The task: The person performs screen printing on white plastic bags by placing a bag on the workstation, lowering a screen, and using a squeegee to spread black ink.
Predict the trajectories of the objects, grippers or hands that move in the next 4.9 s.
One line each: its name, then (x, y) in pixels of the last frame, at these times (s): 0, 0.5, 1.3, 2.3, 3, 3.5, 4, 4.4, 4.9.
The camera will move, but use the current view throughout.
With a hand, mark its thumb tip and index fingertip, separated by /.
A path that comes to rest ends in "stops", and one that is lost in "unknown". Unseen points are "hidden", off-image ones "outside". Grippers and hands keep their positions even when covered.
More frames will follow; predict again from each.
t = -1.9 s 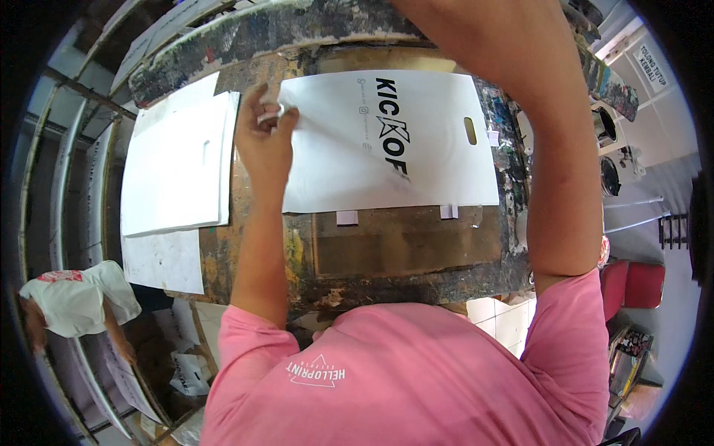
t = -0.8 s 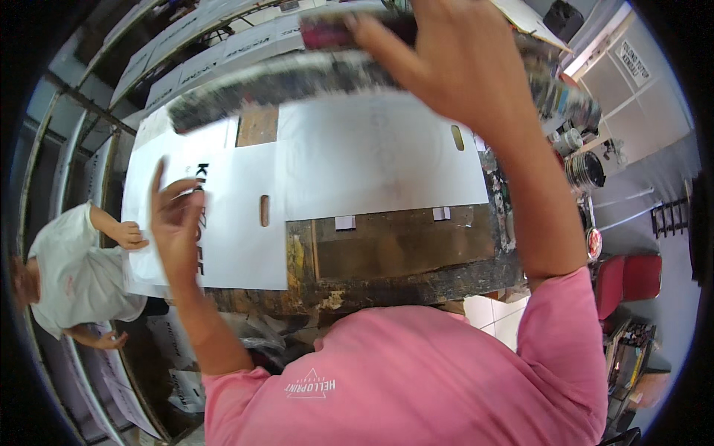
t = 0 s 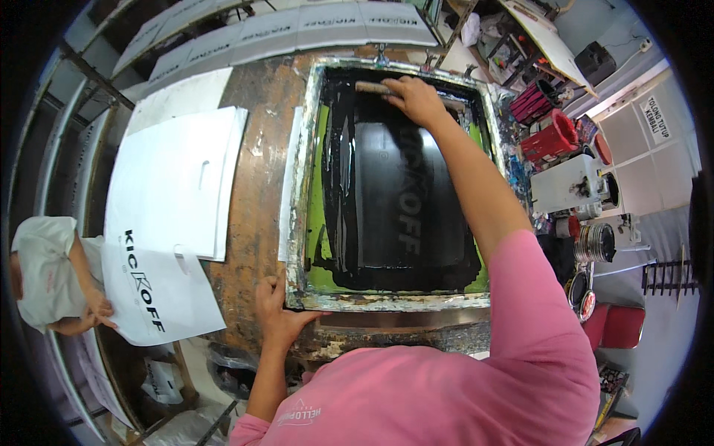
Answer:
ink-stained screen printing frame: (396, 187) (396, 190) (428, 199) (426, 155) (338, 95) (346, 99) (404, 109) (436, 123) (423, 127)
wooden squeegee: (404, 94) (412, 223) (455, 243) hidden (492, 60) (496, 63) (497, 58) (509, 67) (513, 67)
white plastic bag: (289, 184) (289, 184) (289, 184) (420, 209) (232, 246) (169, 217) (138, 287) stops
left hand: (324, 311)/(291, 279) (320, 310)/(289, 272) (294, 282)/(226, 229) (299, 219)/(290, 191) (126, 259)/(123, 242) (93, 250)/(85, 246) (286, 177)/(248, 163) (261, 170)/(240, 161) (224, 181)/(203, 153)
right hand: (387, 99)/(385, 84) (392, 236)/(390, 207) (429, 258)/(450, 223) (526, 83)/(554, 128) (532, 72)/(536, 29) (535, 90)/(541, 53) (520, 77)/(528, 42) (496, 72)/(515, 47) (526, 71)/(540, 85)

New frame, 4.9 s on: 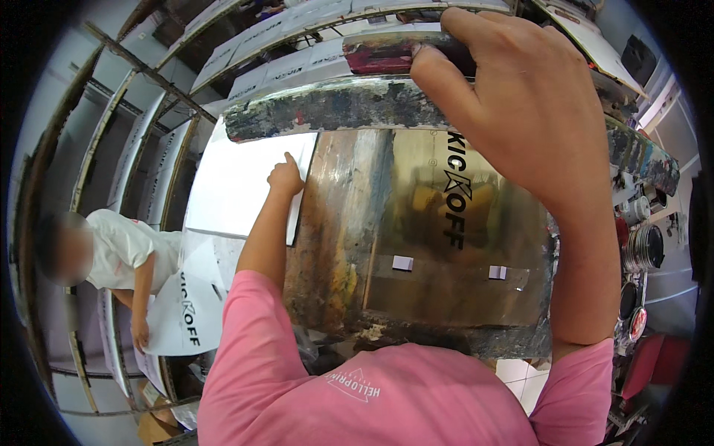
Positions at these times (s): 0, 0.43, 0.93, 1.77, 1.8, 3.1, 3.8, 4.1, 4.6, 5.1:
ink-stained screen printing frame: (385, 103) (384, 94) (394, 103) (394, 110) (394, 107) (393, 93) (399, 105) (392, 122) (411, 104) (558, 107)
wooden squeegee: (435, 54) (431, 48) (427, 57) hidden hidden hidden hidden hidden hidden (490, 50)
white plastic bag: (245, 184) (248, 178) (235, 178) (427, 183) (431, 184) (450, 193) (449, 191) (448, 189) (457, 194) (489, 189)
left hand: (299, 182)/(281, 157) (290, 169)/(272, 155) (275, 157)/(270, 163) (523, 179)/(507, 154) (525, 180)/(512, 158) (475, 136)/(459, 106) (385, 258)/(395, 248) (384, 257)/(396, 247) (391, 253)/(396, 243) (373, 176)/(359, 159)
right hand: (429, 52)/(476, 59) (419, 25)/(486, 65) (436, 39)/(491, 78) (424, 57)/(472, 76) (437, 59)/(479, 80) (503, 45)/(530, 92) (446, 23)/(504, 83) (422, 29)/(486, 80) (413, 29)/(470, 74) (380, 80)/(385, 61)

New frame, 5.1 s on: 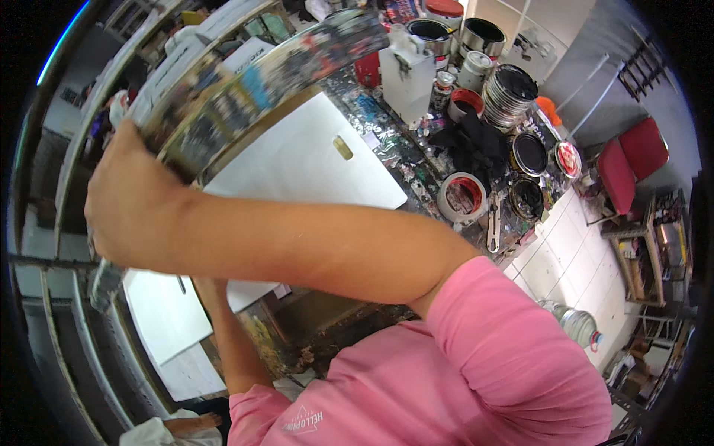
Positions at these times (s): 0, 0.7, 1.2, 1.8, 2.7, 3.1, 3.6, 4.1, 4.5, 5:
ink-stained screen printing frame: (262, 84) (248, 86) (230, 180) (284, 204) (278, 204) (227, 230) (129, 223) (134, 191) (122, 204) hidden
wooden squeegee: (167, 117) (148, 117) (208, 224) (332, 277) (259, 171) (271, 262) hidden hidden hidden hidden
white plastic bag: (301, 184) (301, 184) (301, 184) (301, 184) (301, 184) (301, 184) (301, 184) (271, 209) (237, 232) (225, 299)
left hand: (227, 241)/(211, 235) (214, 269)/(198, 262) (180, 328)/(157, 294) (298, 326)/(250, 306) (298, 328)/(244, 310) (235, 320)/(198, 310) (292, 290)/(241, 279) (265, 276)/(228, 265) (217, 307)/(195, 297) (227, 351)/(201, 346)
right hand: (115, 229)/(118, 206) (110, 238)/(100, 213) (176, 268)/(169, 214) (329, 296)/(311, 274) (248, 190)/(258, 172) (278, 276)/(259, 249) (106, 169)/(148, 160) (99, 145)/(137, 128) (90, 140)/(124, 112) unknown

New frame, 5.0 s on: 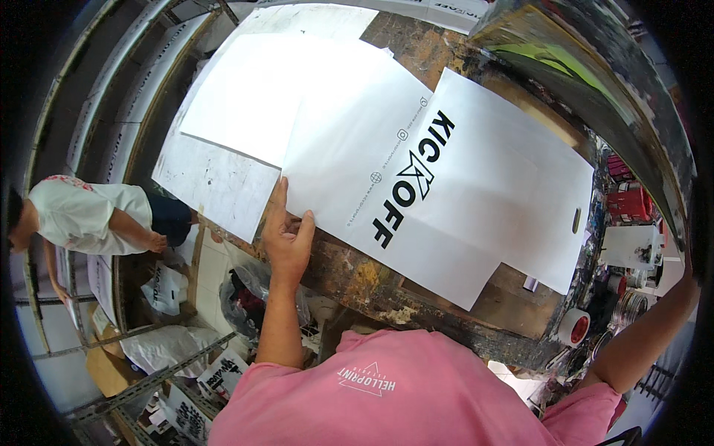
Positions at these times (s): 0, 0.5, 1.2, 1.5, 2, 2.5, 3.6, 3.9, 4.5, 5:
ink-stained screen printing frame: hidden hidden (539, 181) (513, 185) (504, 188) (508, 189) (647, 154) (652, 139) (606, 136) (621, 176)
wooden squeegee: hidden hidden (548, 263) (539, 167) (530, 110) (510, 234) (674, 132) hidden (658, 133) (644, 181)
white plastic bag: (396, 184) (353, 176) (289, 166) (289, 166) (289, 166) (289, 166) (289, 166) (289, 166) hidden hidden
white plastic bag: (508, 178) (508, 178) (508, 178) (508, 178) (508, 178) (508, 178) (508, 178) (551, 195) (417, 168) (284, 152)
left hand: (308, 215)/(282, 179) (252, 198)/(234, 163) (454, 267)/(407, 176) (411, 276)/(385, 211) (403, 283)/(376, 225) (395, 271)/(378, 225) (444, 261)/(418, 198) (469, 246)/(448, 186) (286, 157)/(269, 130) (323, 152)/(285, 85)

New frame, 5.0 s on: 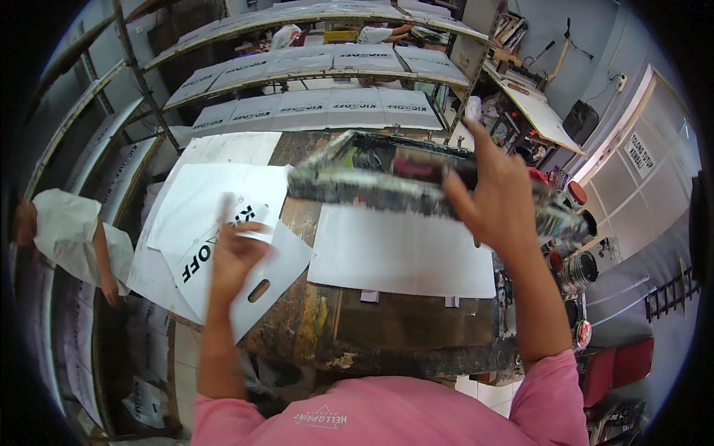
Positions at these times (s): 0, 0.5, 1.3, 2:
ink-stained screen printing frame: (430, 181) (411, 229) (400, 232) (427, 193)
wooden squeegee: (452, 171) (417, 309) (410, 195) (454, 172)
left hand: (253, 249)/(222, 206) (343, 327)/(316, 291) (346, 330)/(314, 287) (362, 273)/(319, 229)
right hand: (447, 179)/(469, 129) (400, 323)/(405, 302) (398, 203)/(410, 198) (446, 180)/(467, 171)

